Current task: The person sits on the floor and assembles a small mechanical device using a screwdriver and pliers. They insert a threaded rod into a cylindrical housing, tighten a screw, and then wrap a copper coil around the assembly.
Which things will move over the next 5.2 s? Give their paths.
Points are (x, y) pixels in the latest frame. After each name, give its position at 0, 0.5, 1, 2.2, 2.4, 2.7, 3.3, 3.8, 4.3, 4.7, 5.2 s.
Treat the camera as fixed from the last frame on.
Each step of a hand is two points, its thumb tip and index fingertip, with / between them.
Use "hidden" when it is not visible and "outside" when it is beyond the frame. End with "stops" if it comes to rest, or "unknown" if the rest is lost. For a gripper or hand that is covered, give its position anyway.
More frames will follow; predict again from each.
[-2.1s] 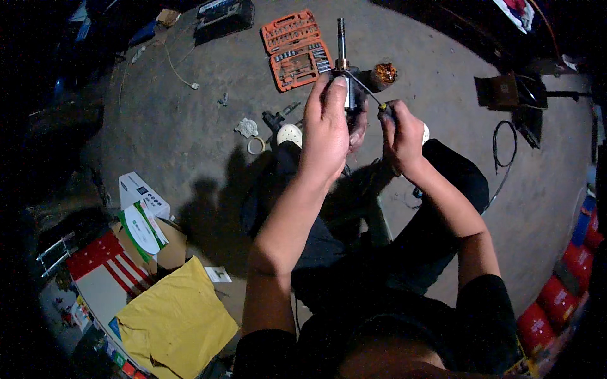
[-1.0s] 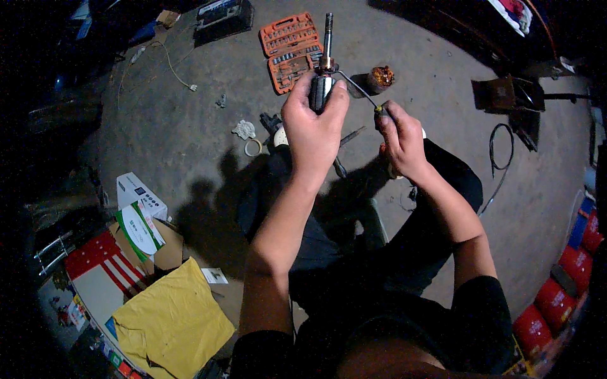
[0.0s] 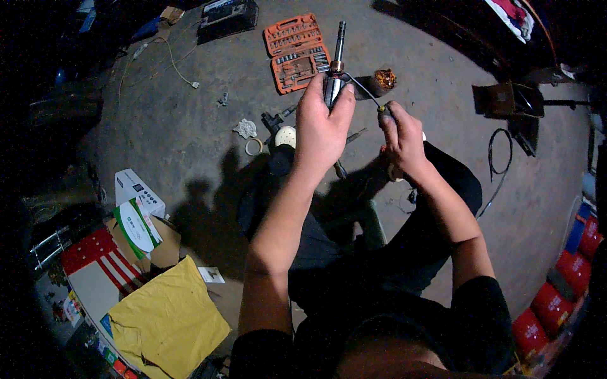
metal motor armature with shaft: (335, 76) (336, 74) (335, 67) (334, 60) (334, 61) (347, 62) (337, 73) (347, 89) (365, 135) (386, 166) (391, 146)
bent screwdriver with black and yellow handle: (381, 109) (383, 109) (367, 119) (386, 100) (385, 101) (379, 107) (377, 100) (384, 158) (384, 158) hidden hidden
left hand: (351, 87)/(349, 88) (351, 85)/(348, 87) (347, 79)/(349, 87) (347, 76)/(338, 63) (346, 77)/(339, 66) (356, 78)/(357, 74) (317, 78)/(351, 80) (325, 84)/(342, 86) (365, 124)/(372, 127) (372, 145)/(377, 135) (364, 120)/(364, 114)
right hand: (379, 118)/(387, 116) (378, 116)/(386, 112) (376, 115)/(373, 144) (385, 108)/(390, 110) (385, 108)/(390, 111) (380, 112)/(374, 124) (379, 105)/(379, 107) (374, 98)/(370, 99) (395, 148)/(386, 142) (388, 154)/(382, 151) (397, 136)/(394, 137)

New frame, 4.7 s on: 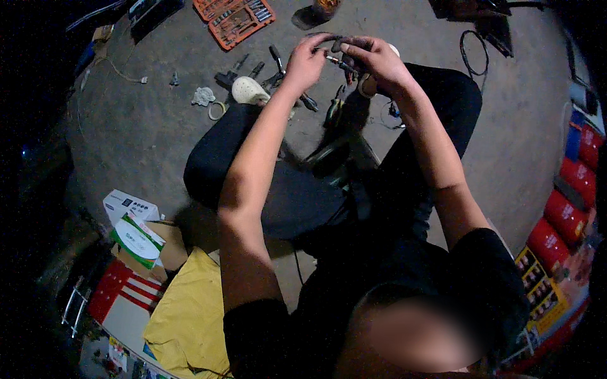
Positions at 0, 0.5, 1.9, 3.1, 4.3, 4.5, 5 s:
metal motor armature with shaft: (347, 64) (355, 58) (334, 19) (400, 35) (391, 21) (394, 20) (406, 16)
left hand: (326, 50)/(329, 40) (308, 26)/(307, 23) (181, 16)/(186, 14) (359, 48)/(357, 37) (368, 53)/(372, 42) (368, 57)/(367, 49) (315, 15)/(316, 12)
right hand: (344, 50)/(338, 51) (358, 45)/(356, 49) (348, 14)/(326, 9) (435, 17)/(411, 28) (408, 1)/(401, 13) outside/(403, 14) (443, 6)/outside

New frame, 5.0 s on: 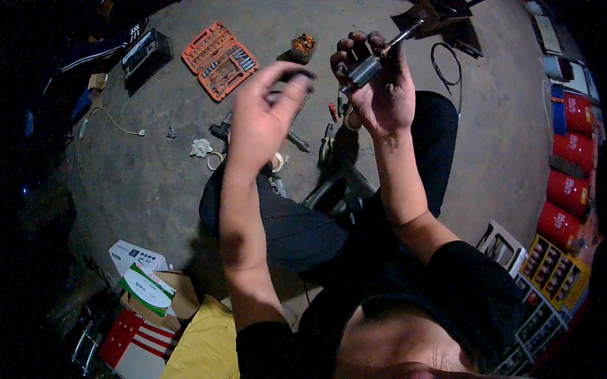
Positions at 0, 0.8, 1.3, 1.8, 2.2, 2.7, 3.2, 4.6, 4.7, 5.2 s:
metal motor armature with shaft: (374, 63) (363, 73) (356, 72) (345, 77) (334, 88) (347, 94) (361, 76) (337, 89) (335, 91) (344, 76)
left hand: (299, 77)/(300, 74) (248, 95)/(215, 80) (323, 99)/(309, 88) (306, 88)/(320, 97) (315, 95)/(326, 100) (319, 92)/(331, 99) (321, 106)/(326, 105) (316, 92)/(313, 81) (315, 93)/(312, 81) (289, 85)/(292, 71)
right hand: (403, 45)/(379, 43) (399, 57)/(369, 41) (394, 51)/(365, 48) (362, 44)/(342, 67) (339, 59)/(313, 75) (354, 58)/(347, 84) (385, 47)/(366, 58) (346, 81)/(331, 73) (340, 83)/(330, 75) (374, 59)/(352, 59)

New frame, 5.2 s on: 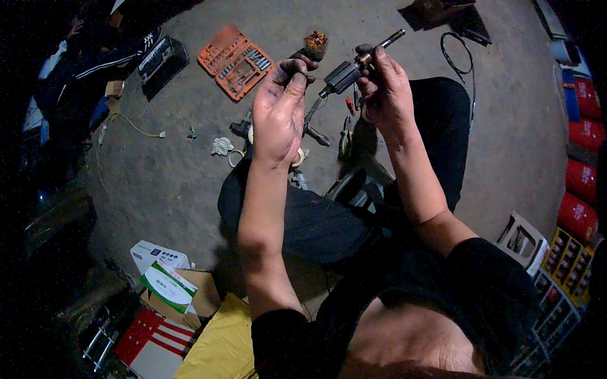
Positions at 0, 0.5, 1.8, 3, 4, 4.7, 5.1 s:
metal motor armature with shaft: (354, 68) (352, 62) (340, 57) (336, 67) (327, 99) (344, 64) (349, 63)
left hand: (304, 76)/(306, 65) (314, 75)/(314, 69) (326, 116)/(317, 111) (308, 87)/(297, 86) (315, 93)/(305, 89) (327, 112)/(322, 102) (330, 113)/(326, 105)
right hand: (379, 50)/(360, 52) (372, 49)/(358, 53) (362, 38)/(331, 38) (354, 43)/(334, 47) (323, 59)/(310, 72) (358, 37)/(334, 41) (364, 34)/(341, 36)

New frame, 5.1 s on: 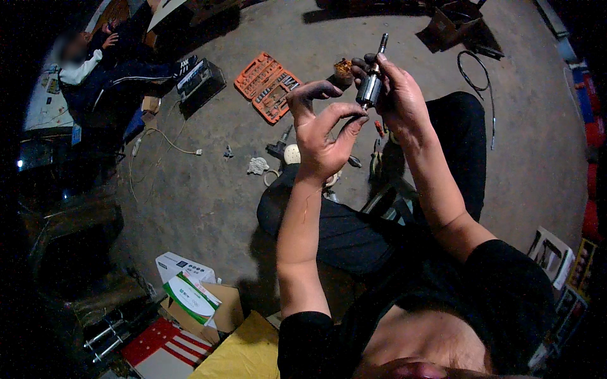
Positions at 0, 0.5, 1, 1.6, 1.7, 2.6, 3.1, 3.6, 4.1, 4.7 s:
metal motor armature with shaft: (374, 80) (373, 79) (363, 86) (362, 86) (359, 88) (360, 95) (377, 82) (380, 83) (371, 85) (357, 94)
left hand: (361, 121)/(357, 113) (340, 110)/(333, 104) (357, 105)/(345, 84) (356, 100)/(348, 80) (357, 98)/(350, 81) (330, 90)/(329, 87) (333, 92)/(329, 86) (332, 97)/(332, 93) (306, 95)/(300, 85) (358, 109)/(343, 87)
right hand: (384, 55)/(365, 57) (389, 52)/(373, 55) (383, 62)/(367, 66) (388, 66)/(371, 72) (385, 68)/(368, 75) (383, 69)/(365, 75) (402, 61)/(386, 68) (404, 60)/(378, 64) (401, 63)/(383, 69) (387, 77)/(373, 71)

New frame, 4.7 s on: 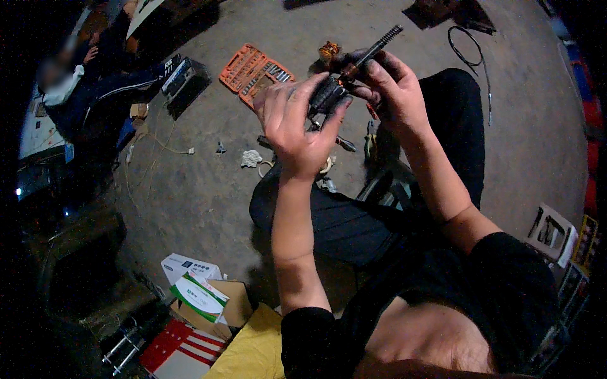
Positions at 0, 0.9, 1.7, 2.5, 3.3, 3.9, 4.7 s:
metal motor armature with shaft: (340, 83) (340, 94) (338, 85) (357, 66) (345, 96) (332, 107) (335, 114)
left hand: (342, 100)/(323, 78) (348, 108)/(319, 91) (325, 97)/(317, 85) (299, 89)/(295, 88) (252, 87)/(256, 83) (289, 70)/(288, 70) (298, 57)/(301, 58)
right hand: (371, 62)/(357, 57) (368, 72)/(352, 59) (352, 87)/(349, 71) (383, 56)/(374, 52) (362, 80)/(353, 77) (341, 102)/(343, 101) (357, 114)/(351, 122)

